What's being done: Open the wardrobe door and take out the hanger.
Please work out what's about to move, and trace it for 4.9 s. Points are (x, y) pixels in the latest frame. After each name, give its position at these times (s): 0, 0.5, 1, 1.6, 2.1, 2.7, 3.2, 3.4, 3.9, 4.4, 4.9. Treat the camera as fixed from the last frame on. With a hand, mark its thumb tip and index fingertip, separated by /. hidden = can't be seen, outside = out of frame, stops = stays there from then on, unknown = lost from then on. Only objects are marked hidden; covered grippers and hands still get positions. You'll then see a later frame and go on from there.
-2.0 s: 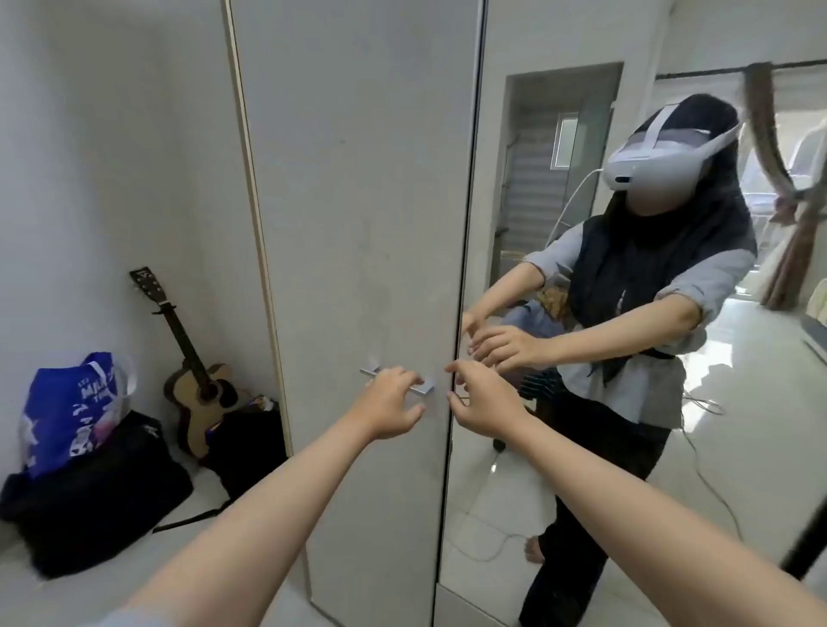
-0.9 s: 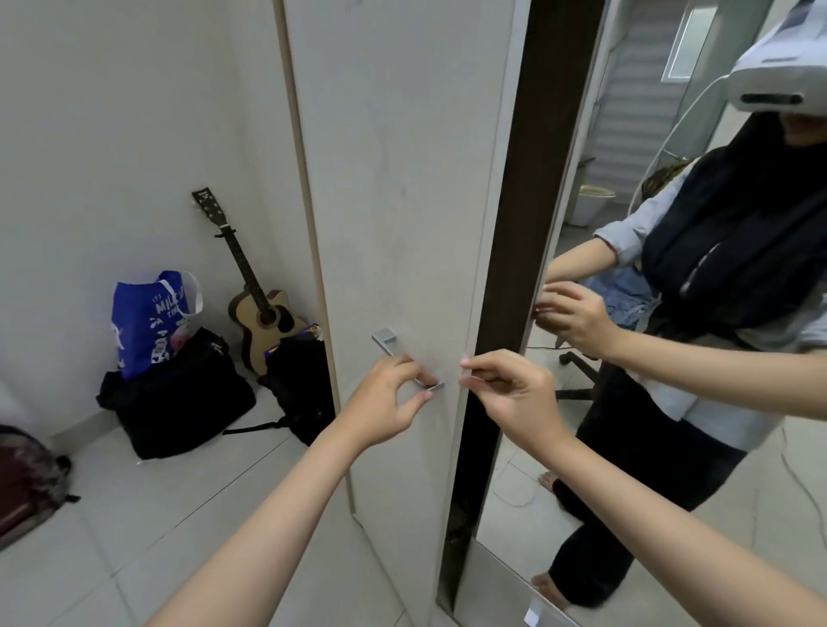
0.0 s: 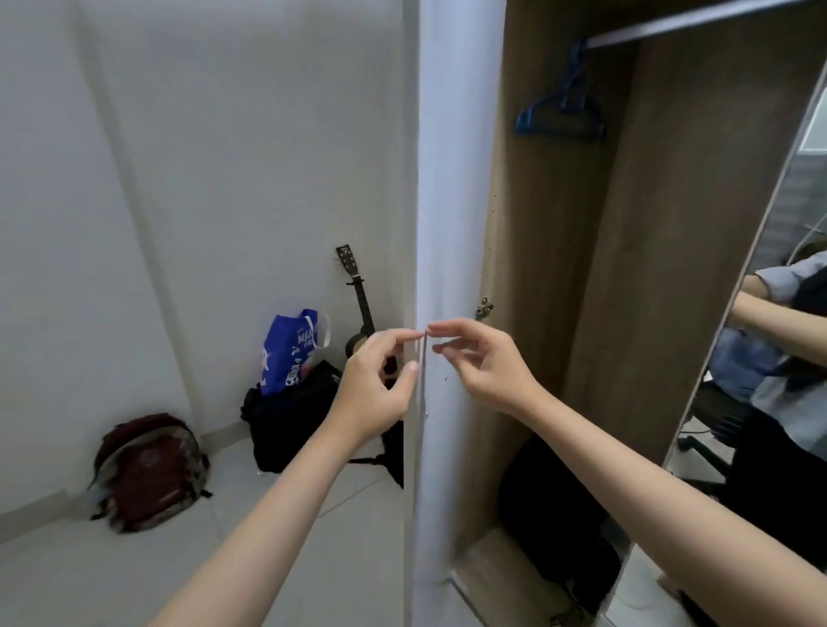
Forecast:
white wardrobe door: (446, 259) (418, 202) (401, 184) (390, 185) (387, 176) (383, 110) stops
blue plastic hanger: (562, 116) (562, 116) (562, 116) (562, 116) (562, 116) (562, 116) (562, 116) (575, 95) (583, 97) (585, 85) (575, 85)
left hand: (417, 363)/(426, 335) (353, 269)/(348, 208) (353, 259)/(336, 170) (322, 252)/(298, 168) (324, 258)/(300, 188) (413, 199)/(404, 145) (530, 137)/(528, 101) (535, 128)/(533, 107) (533, 130)/(531, 121) (526, 109)/(528, 95) (466, 135)/(472, 117)
right hand: (443, 350)/(427, 328) (375, 269)/(372, 223) (355, 246)/(363, 166) (332, 239)/(337, 171) (351, 239)/(342, 182) (441, 184)/(442, 151) (534, 144)/(551, 104) (532, 143)/(550, 96) (531, 140)/(553, 88) (531, 126)/(554, 69) (487, 152)/(513, 88)

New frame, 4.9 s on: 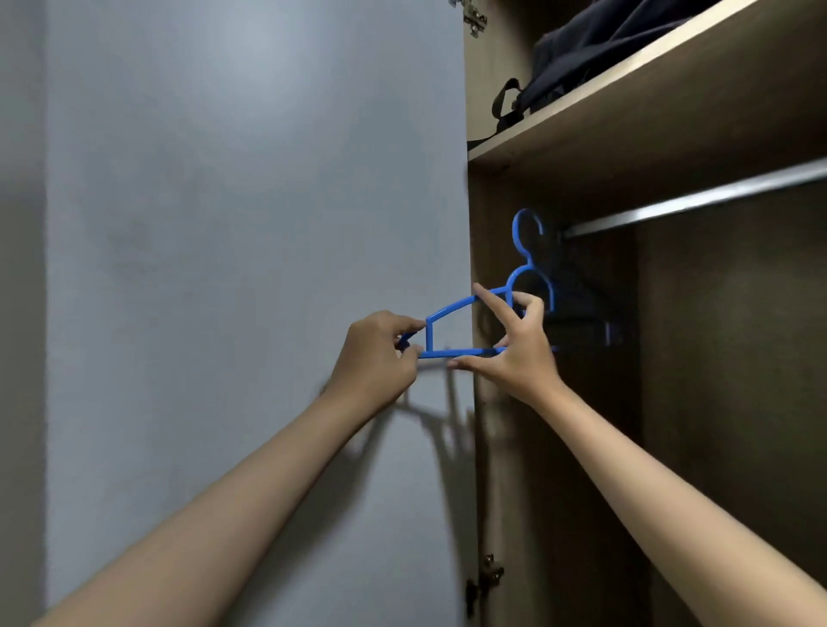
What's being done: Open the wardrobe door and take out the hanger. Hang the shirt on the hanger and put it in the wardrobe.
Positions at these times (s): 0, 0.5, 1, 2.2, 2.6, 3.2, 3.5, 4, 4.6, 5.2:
left hand: (411, 344)/(420, 320) (165, 455)/(172, 346) unknown
right hand: (447, 363)/(476, 282) (180, 487)/(263, 318) unknown

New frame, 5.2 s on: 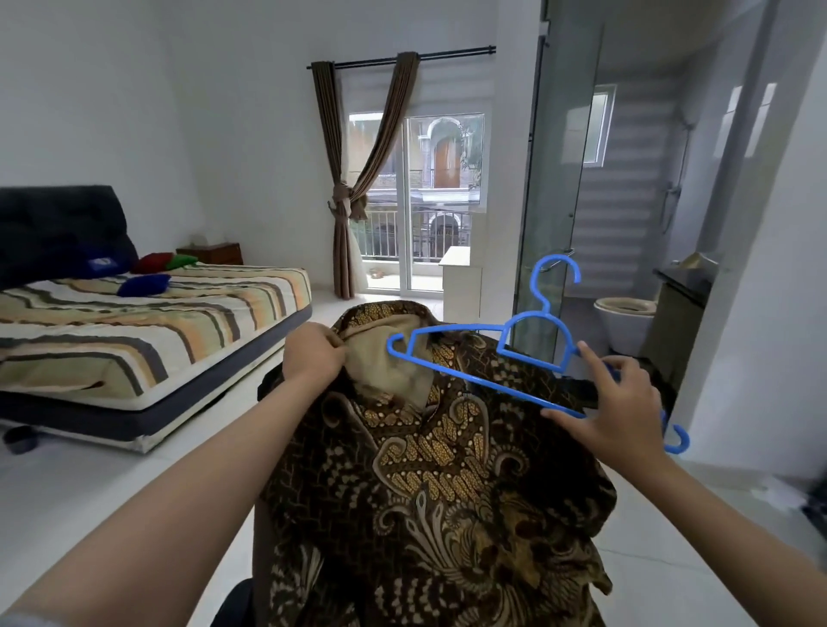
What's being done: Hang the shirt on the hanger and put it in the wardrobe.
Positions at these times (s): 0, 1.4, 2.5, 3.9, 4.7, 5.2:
blue plastic hanger: (534, 362) (399, 362) (341, 358) (292, 355) (361, 400) (408, 443)
brown batik shirt: (439, 472) (310, 560) (285, 567) (292, 558) (378, 604) outside
left hand: (346, 344)/(342, 349) (304, 336)/(362, 281) (255, 304)/(286, 233) (194, 297)/(212, 238) (274, 342)/(290, 243) (229, 381)/(262, 304)
right hand: (545, 417)/(582, 349) (421, 448)/(490, 310) (404, 545)/(418, 466) (585, 447)/(617, 388) (408, 374)/(422, 309) (460, 317)/(450, 274)

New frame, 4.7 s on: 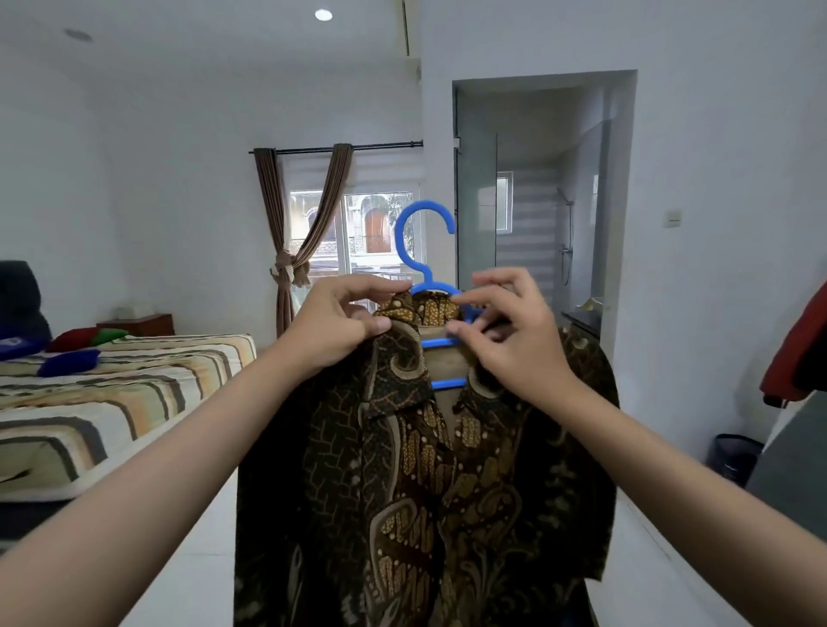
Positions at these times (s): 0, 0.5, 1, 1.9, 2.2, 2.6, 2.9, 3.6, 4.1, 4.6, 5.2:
blue plastic hanger: (433, 339) (451, 352) (484, 350) (511, 350) (502, 331) (626, 372) hidden hidden hidden hidden hidden
brown batik shirt: (426, 472) (432, 484) (462, 476) (485, 481) (475, 493) (521, 599) outside hidden hidden hidden hidden
left hand: (390, 325)/(408, 284) (373, 343)/(396, 306) (397, 338)/(413, 305) (382, 385)/(387, 379) (358, 369)/(363, 342) (395, 409)/(399, 370) (523, 399)/(544, 313) unknown
right hand: (451, 326)/(454, 303) (464, 307)/(461, 292) (456, 311)/(456, 277) (470, 340)/(470, 316) (432, 328)/(424, 288) (518, 355)/(514, 310) (826, 272)/outside unknown

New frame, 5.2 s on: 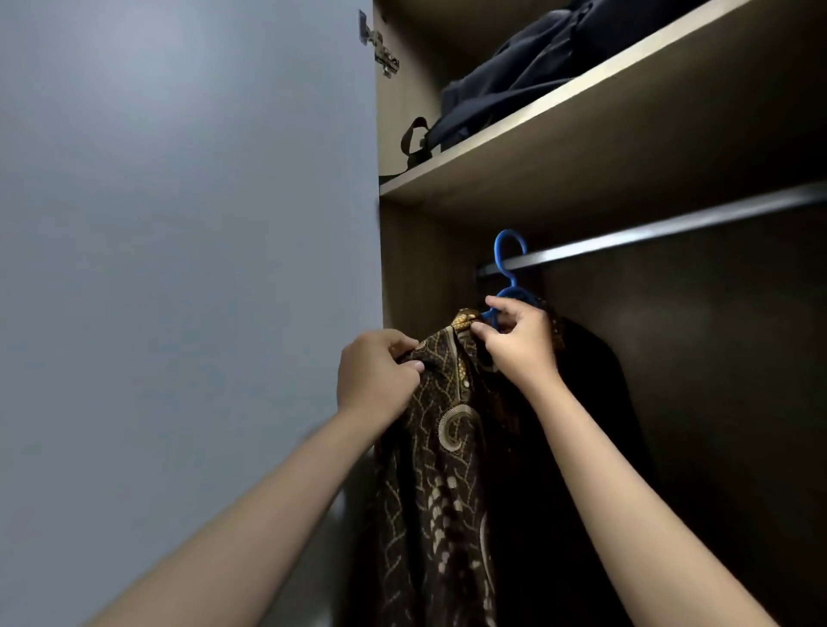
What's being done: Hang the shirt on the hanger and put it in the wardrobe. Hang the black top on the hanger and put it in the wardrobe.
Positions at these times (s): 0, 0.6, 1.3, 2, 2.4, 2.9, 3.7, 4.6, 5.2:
blue plastic hanger: (513, 314) (557, 293) (567, 305) (581, 318) (581, 318) (581, 318) (581, 318) hidden hidden
blue plastic hanger: (508, 353) (508, 353) (508, 353) (453, 330) (454, 330) (456, 314) hidden hidden hidden
brown batik shirt: (485, 472) (549, 440) (571, 455) (598, 433) (598, 433) (598, 433) (598, 433) hidden hidden
left hand: (419, 364)/(420, 342) (492, 326)/(488, 311) (458, 348)/(453, 337) (429, 362)/(430, 348) (430, 360)/(417, 333) (428, 347)/(426, 327) outside unknown
right hand: (471, 323)/(485, 297) (536, 304)/(545, 280) (525, 292)/(511, 269) (442, 318)/(464, 308) (439, 316)/(464, 304) (436, 300)/(458, 281) (42, 441)/(154, 353) unknown

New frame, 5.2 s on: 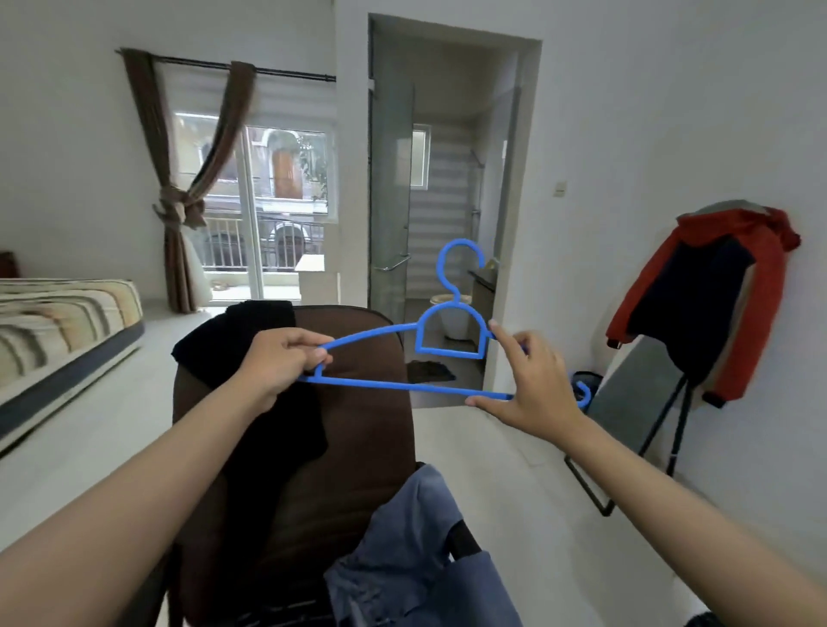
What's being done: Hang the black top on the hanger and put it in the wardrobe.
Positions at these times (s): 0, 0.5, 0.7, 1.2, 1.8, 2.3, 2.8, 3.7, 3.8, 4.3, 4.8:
blue plastic hanger: (452, 353) (350, 361) (347, 345) (352, 319) (331, 322) (340, 331) (340, 321) (343, 342) (344, 343) (342, 350) (358, 362)
black top: (258, 414) (258, 414) (258, 414) (257, 397) (255, 400) (258, 407) (258, 413) (248, 419) (250, 421) (248, 431) (259, 442)
left hand: (318, 356)/(329, 343) (237, 371)/(245, 358) (230, 351)/(230, 345) (246, 337)/(237, 325) (270, 399)/(270, 386) (218, 336)/(217, 328) (211, 352)/(219, 335) (231, 306)/(222, 325) (227, 316)/(231, 322) (212, 320)/(233, 307) (215, 312)/(243, 299)
right hand: (465, 399)/(492, 324) (369, 398)/(384, 340) (363, 383)/(376, 328) (356, 345)/(379, 312) (347, 358)/(359, 309) (354, 372)/(365, 321) (347, 358)/(365, 313) (356, 383)/(367, 332) (357, 384)/(368, 333) (355, 380)/(367, 335) (381, 396)/(384, 340)

